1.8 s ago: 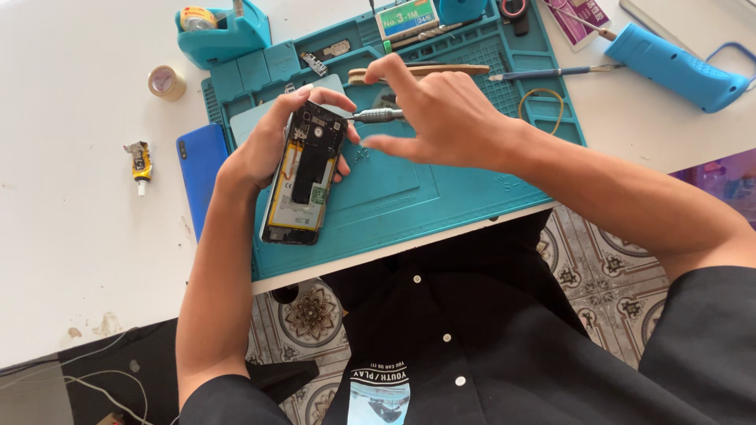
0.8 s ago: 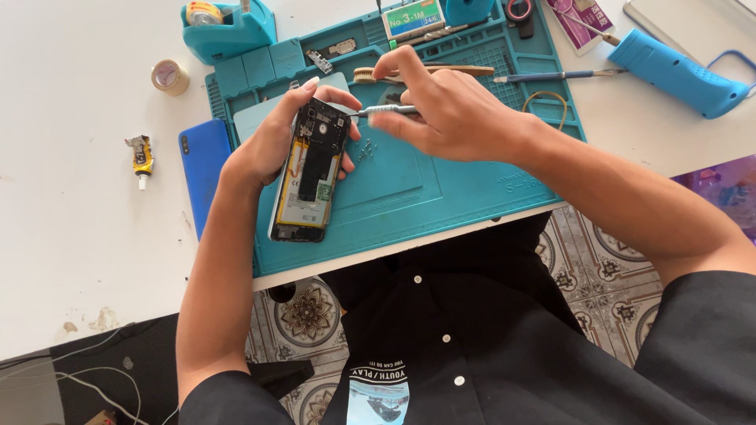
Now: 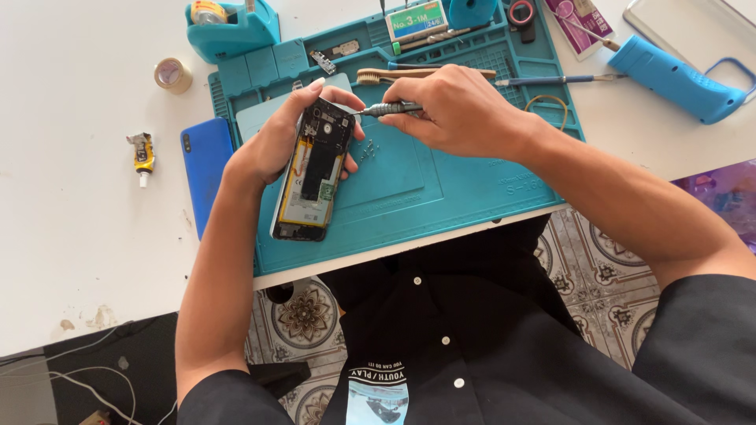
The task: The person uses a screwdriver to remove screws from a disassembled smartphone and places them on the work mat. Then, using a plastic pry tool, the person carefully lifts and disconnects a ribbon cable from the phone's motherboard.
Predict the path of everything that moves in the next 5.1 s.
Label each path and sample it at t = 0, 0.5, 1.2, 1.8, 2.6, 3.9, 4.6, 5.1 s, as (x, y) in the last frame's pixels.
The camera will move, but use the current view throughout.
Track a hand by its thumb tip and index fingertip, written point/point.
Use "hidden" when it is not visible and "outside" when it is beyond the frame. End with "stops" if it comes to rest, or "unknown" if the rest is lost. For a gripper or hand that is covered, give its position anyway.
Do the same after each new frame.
silver precision screwdriver: (397, 109) (397, 108) (399, 107) (399, 106) (398, 108) (416, 112) (414, 106) (394, 113)
right hand: (387, 123)/(388, 102) (386, 124)/(389, 105) (391, 122)/(395, 104) (390, 123)/(394, 104) (390, 122)/(394, 103) (414, 125)/(416, 106) (413, 119)/(419, 99) (384, 128)/(384, 110)

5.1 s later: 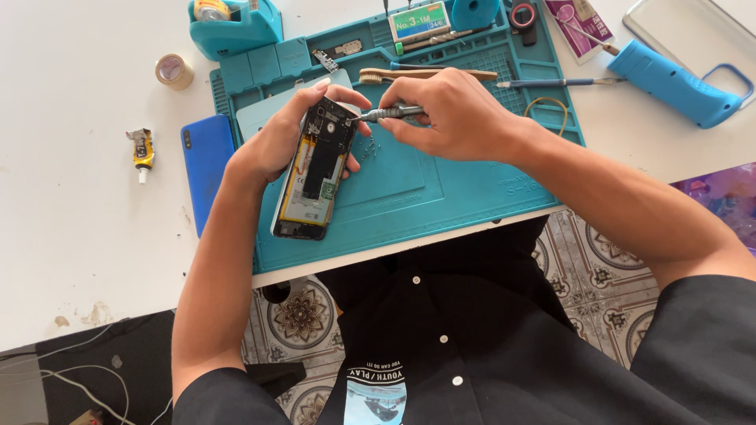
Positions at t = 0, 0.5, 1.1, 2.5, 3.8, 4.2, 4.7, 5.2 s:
right hand: (385, 128)/(385, 110) (379, 131)/(386, 112) (385, 133)/(378, 81) (399, 119)/(406, 108) (382, 120)/(384, 101) (378, 115)/(383, 96) (374, 121)/(385, 102) (384, 127)/(384, 73)

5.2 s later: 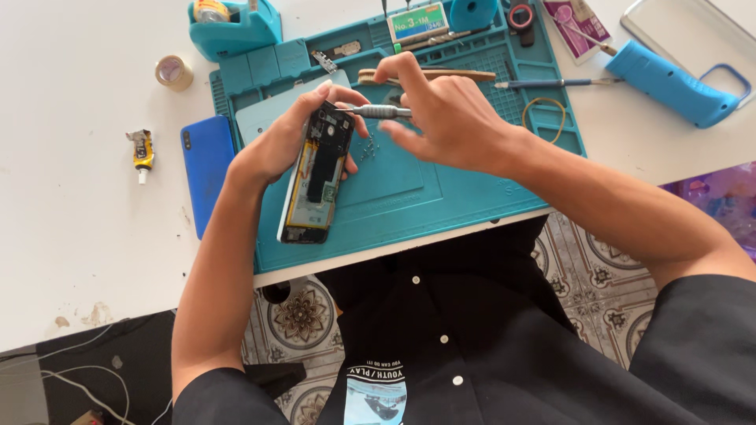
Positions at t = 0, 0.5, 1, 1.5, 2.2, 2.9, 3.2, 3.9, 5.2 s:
right hand: (383, 127)/(383, 74) (378, 134)/(385, 67) (384, 135)/(392, 67) (380, 120)/(379, 102) (378, 119)/(377, 96) (381, 115)/(386, 103) (377, 114)/(382, 100) (382, 115)/(387, 68) (384, 137)/(390, 74)

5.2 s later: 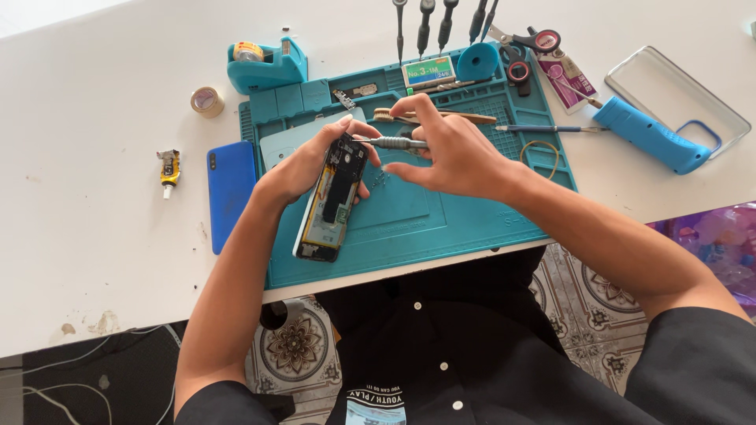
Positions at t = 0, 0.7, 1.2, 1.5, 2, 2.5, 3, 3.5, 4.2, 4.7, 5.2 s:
disassembled smartphone: (331, 198) (331, 198) (332, 197) (354, 209) (352, 224) (360, 224) (332, 194) (326, 188) (328, 198) (336, 207) (339, 205)
silver precision screwdriver: (397, 143) (397, 140) (396, 130) (408, 145) (398, 175) (400, 175) (413, 155) (409, 148) (394, 137) (395, 145) (398, 142)
left hand: (343, 120)/(376, 136) (344, 121)/(376, 136) (344, 119)/(379, 132) (352, 117)/(390, 137) (369, 130)/(396, 173) (374, 132)/(398, 169) (330, 104)/(367, 126) (330, 106)/(364, 124) (336, 108)/(369, 150) (340, 112)/(377, 153) (342, 111)/(378, 141)
right hand: (392, 169)/(400, 114) (391, 150)/(390, 133) (391, 138)/(400, 131) (385, 159)/(383, 149) (400, 183)/(387, 158) (401, 180)/(396, 154) (422, 164)/(414, 148) (405, 162)/(393, 147) (389, 148)/(379, 127) (392, 166)/(395, 131) (389, 150)/(392, 133)

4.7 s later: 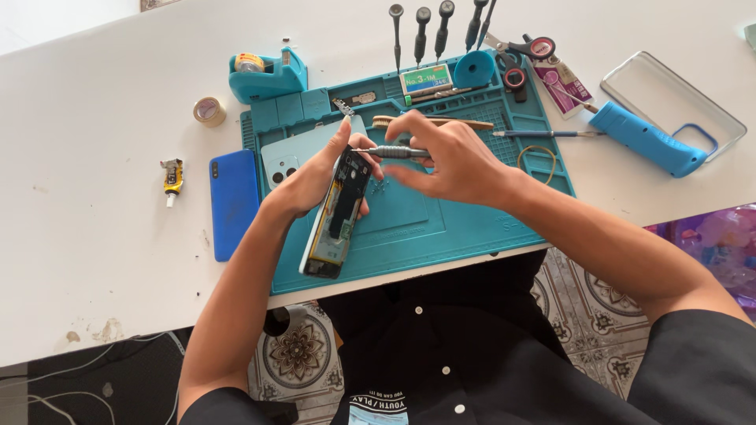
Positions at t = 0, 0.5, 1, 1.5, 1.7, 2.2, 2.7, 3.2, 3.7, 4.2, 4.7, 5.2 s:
right hand: (391, 172)/(394, 137) (389, 157)/(391, 139) (394, 159)/(402, 116) (395, 149)/(404, 110) (397, 155)/(407, 111) (395, 162)/(406, 116) (394, 166)/(407, 115) (396, 174)/(405, 118) (398, 169)/(405, 111) (398, 170)/(402, 115) (401, 149)/(401, 143) (397, 153)/(397, 145)

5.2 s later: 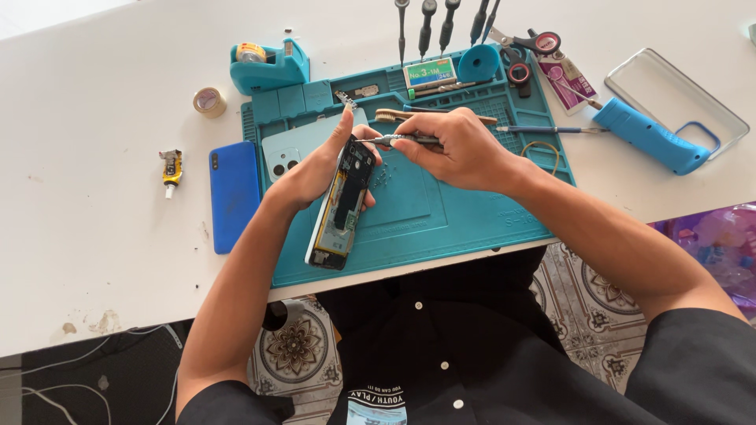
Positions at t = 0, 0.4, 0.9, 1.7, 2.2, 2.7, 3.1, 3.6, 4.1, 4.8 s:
right hand: (398, 147)/(399, 139) (398, 147)/(397, 135) (394, 147)/(397, 134) (394, 154)/(393, 132) (394, 147)/(396, 136) (394, 152)/(394, 134) (396, 157)/(397, 112) (400, 164)/(410, 104) (409, 163)/(406, 109) (405, 149)/(400, 136)

